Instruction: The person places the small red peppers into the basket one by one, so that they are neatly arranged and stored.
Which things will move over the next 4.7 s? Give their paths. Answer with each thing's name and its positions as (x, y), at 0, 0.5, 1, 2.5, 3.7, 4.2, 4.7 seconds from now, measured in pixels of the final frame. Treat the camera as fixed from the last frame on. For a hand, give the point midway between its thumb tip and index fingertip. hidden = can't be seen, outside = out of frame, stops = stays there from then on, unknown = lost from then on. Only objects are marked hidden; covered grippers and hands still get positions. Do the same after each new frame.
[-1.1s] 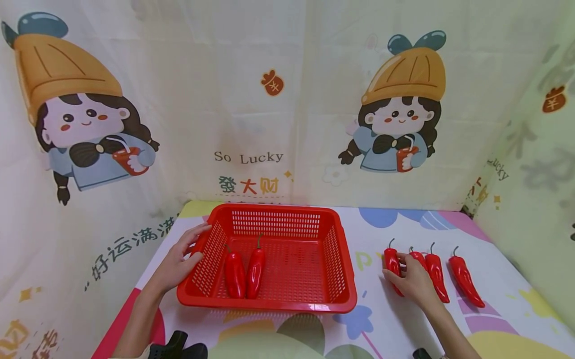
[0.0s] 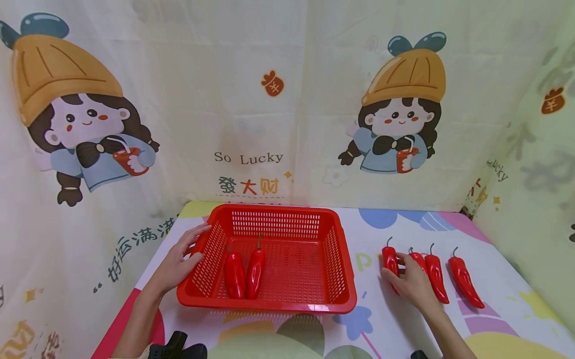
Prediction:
small red pepper: (391, 265) (390, 257) (387, 253) (361, 241) (321, 243) (308, 247) (300, 250)
right hand: (392, 267) (392, 260) (388, 254) (362, 241) (320, 245) (307, 247) (299, 250)

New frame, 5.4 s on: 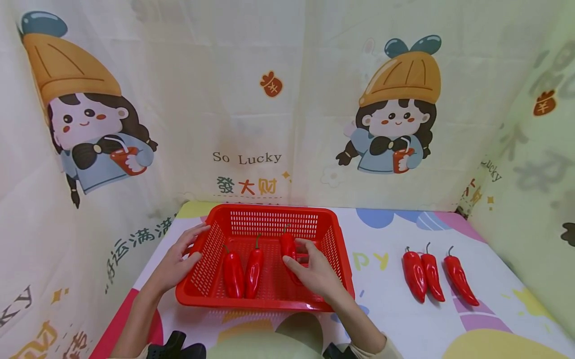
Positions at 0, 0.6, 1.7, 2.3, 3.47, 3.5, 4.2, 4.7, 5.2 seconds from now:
small red pepper: (289, 253) (284, 256) (278, 274) stops
right hand: (288, 255) (285, 255) (286, 255) (305, 247) (350, 247) (351, 247) (372, 251) (385, 256) (399, 259)

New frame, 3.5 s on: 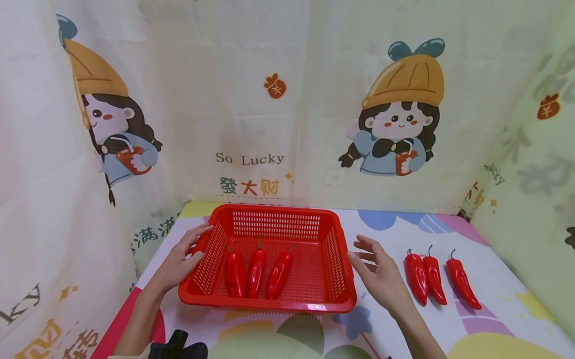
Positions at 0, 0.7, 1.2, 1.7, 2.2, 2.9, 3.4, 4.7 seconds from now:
right hand: (353, 248) (374, 253) (387, 258) (401, 261) (412, 261) (419, 266) (419, 269) (417, 274)

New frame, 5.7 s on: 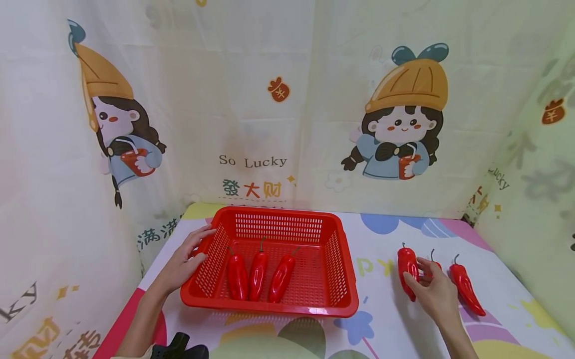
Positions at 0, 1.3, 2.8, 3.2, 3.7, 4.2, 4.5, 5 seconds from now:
small red pepper: (408, 270) (389, 255) (340, 248) (329, 252) (315, 257) (307, 261) stops
right hand: (415, 271) (395, 254) (342, 250) (331, 255) (317, 258) (308, 260) stops

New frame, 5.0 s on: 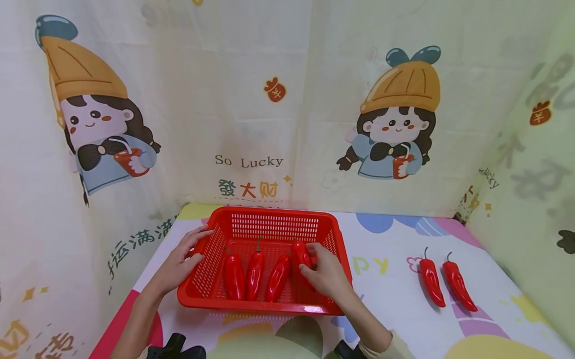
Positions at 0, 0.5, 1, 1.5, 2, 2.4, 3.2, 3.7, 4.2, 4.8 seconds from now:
small red pepper: (302, 262) (295, 273) (288, 274) stops
right hand: (301, 261) (293, 274) (285, 283) (286, 281) (292, 268) (300, 261) (326, 257) (344, 257) (358, 260) (373, 263)

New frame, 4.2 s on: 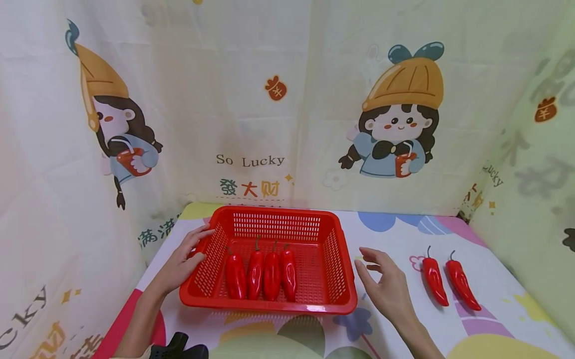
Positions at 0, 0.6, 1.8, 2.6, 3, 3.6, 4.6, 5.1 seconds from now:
right hand: (360, 259) (376, 262) (413, 264) (424, 266) (428, 268) (430, 274) (433, 274) (429, 268)

